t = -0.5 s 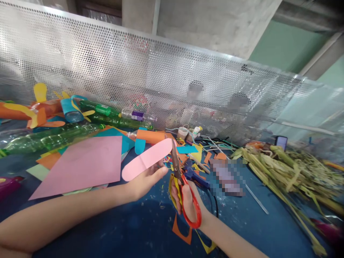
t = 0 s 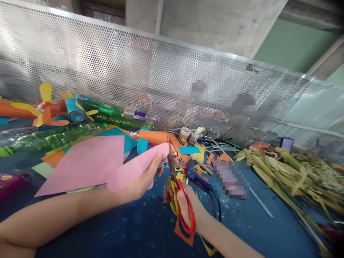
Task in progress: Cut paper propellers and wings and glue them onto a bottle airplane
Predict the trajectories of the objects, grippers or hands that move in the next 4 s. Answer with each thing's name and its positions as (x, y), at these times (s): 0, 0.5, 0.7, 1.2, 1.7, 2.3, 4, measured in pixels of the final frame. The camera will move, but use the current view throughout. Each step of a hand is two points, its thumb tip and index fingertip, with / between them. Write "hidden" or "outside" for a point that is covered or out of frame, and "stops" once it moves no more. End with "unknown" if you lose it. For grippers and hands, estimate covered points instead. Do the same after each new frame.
pink rounded paper strip: (140, 166) (142, 167) (142, 168) (141, 167) (140, 165) (139, 157) (143, 138)
red and yellow scissors: (178, 191) (180, 188) (181, 188) (182, 187) (182, 184) (182, 184) (180, 187)
right hand: (178, 189)/(169, 199) (178, 188)/(173, 196) (179, 187)/(173, 195) (180, 182)/(177, 196) (180, 183)/(176, 195) (178, 182)/(177, 195) (174, 183)/(177, 195)

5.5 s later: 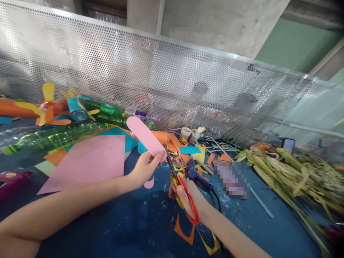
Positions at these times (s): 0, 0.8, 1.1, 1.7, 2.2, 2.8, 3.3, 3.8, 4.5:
pink rounded paper strip: (146, 138) (147, 139) (148, 140) (152, 145) (156, 146) (168, 161) (176, 166) (175, 167) (174, 168)
red and yellow scissors: (180, 185) (181, 185) (181, 185) (180, 186) (173, 183) (172, 191) stops
left hand: (163, 152)/(162, 162) (165, 153)/(163, 163) (164, 153)/(162, 162) (163, 153)/(163, 160) (168, 161)/(167, 165) (173, 176)/(174, 167) (171, 169)/(173, 171) (174, 180)/(176, 176) (173, 179)/(175, 178)
right hand: (177, 185)/(175, 196) (177, 181)/(178, 196) (177, 182)/(181, 196) (173, 182)/(180, 195) (171, 179)/(175, 181) (174, 179)/(169, 176) (179, 169)/(179, 170) (178, 169)/(179, 171) (178, 171)/(178, 172)

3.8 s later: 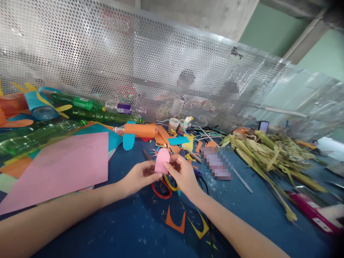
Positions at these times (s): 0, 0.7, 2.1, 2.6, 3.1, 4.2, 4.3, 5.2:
left hand: (162, 175)/(165, 170) (162, 174)/(164, 172) (163, 174)/(162, 173) (163, 176)/(164, 172) (162, 175)/(164, 174) (163, 175)/(163, 177) (162, 174)/(163, 176) (158, 169)/(160, 170)
right hand: (166, 163)/(167, 164) (166, 165)/(167, 165) (166, 166)/(166, 164) (167, 164)/(168, 166) (168, 163)/(173, 162) (168, 165)/(172, 165) (168, 166)/(172, 165) (160, 171)/(161, 171)

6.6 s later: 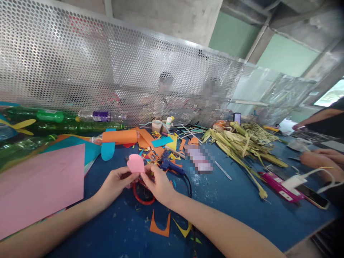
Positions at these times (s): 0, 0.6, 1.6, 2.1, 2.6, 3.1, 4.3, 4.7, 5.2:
pink rounded paper strip: (136, 164) (139, 161) (140, 158) (141, 158) (141, 163) (143, 162) (139, 158) (141, 158) (139, 162)
right hand: (143, 174)/(142, 173) (143, 173)/(143, 175) (146, 168)/(145, 172) (147, 168)/(147, 172) (141, 175)/(140, 172) (142, 174)/(139, 171) (146, 168)/(146, 170) (147, 166)/(146, 171) (144, 170)/(145, 171)

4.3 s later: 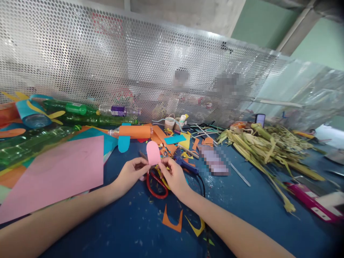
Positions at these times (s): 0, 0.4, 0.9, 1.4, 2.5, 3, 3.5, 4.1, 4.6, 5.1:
pink rounded paper strip: (154, 153) (155, 153) (153, 156) (155, 157) (142, 146) (142, 147) (154, 156) (167, 151) (168, 149) (155, 155)
red and yellow scissors: (157, 181) (157, 181) (157, 181) (157, 181) (157, 181) (157, 181) (157, 181) (157, 181) (157, 177) (156, 173)
left hand: (152, 166)/(149, 168) (150, 165)/(150, 167) (153, 168)/(154, 168) (152, 167)/(153, 167) (140, 155)/(140, 148) (140, 155)/(140, 147) (151, 164)/(151, 156) (140, 152)/(144, 153) (162, 199)/(161, 184) (152, 167)/(149, 160)
right hand: (160, 163)/(160, 166) (162, 162)/(160, 166) (158, 165)/(158, 166) (156, 167)/(157, 170) (197, 167)/(187, 163) (199, 162)/(187, 156) (156, 168)/(157, 161) (164, 159)/(164, 159) (165, 158)/(165, 156) (158, 165)/(158, 166)

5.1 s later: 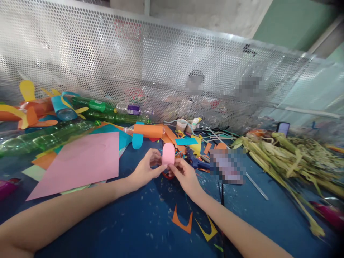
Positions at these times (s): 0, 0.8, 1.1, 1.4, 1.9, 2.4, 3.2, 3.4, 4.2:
pink rounded paper strip: (168, 154) (165, 154) (165, 156) (161, 160) (164, 164) (165, 167) (165, 168) (163, 167) (165, 155)
left hand: (165, 165)/(162, 158) (165, 166)/(164, 161) (164, 163)/(163, 159) (163, 159)/(162, 160) (168, 167)/(163, 166) (165, 166)/(164, 157) (165, 165)/(165, 160) (164, 164)/(164, 163) (168, 169)/(170, 167)
right hand: (171, 164)/(170, 165) (171, 163)/(170, 167) (171, 165)/(171, 169) (169, 167)/(171, 165) (167, 170)/(166, 168) (177, 166)/(171, 168) (171, 169)/(172, 166) (174, 163)/(172, 162) (170, 164)/(170, 167)

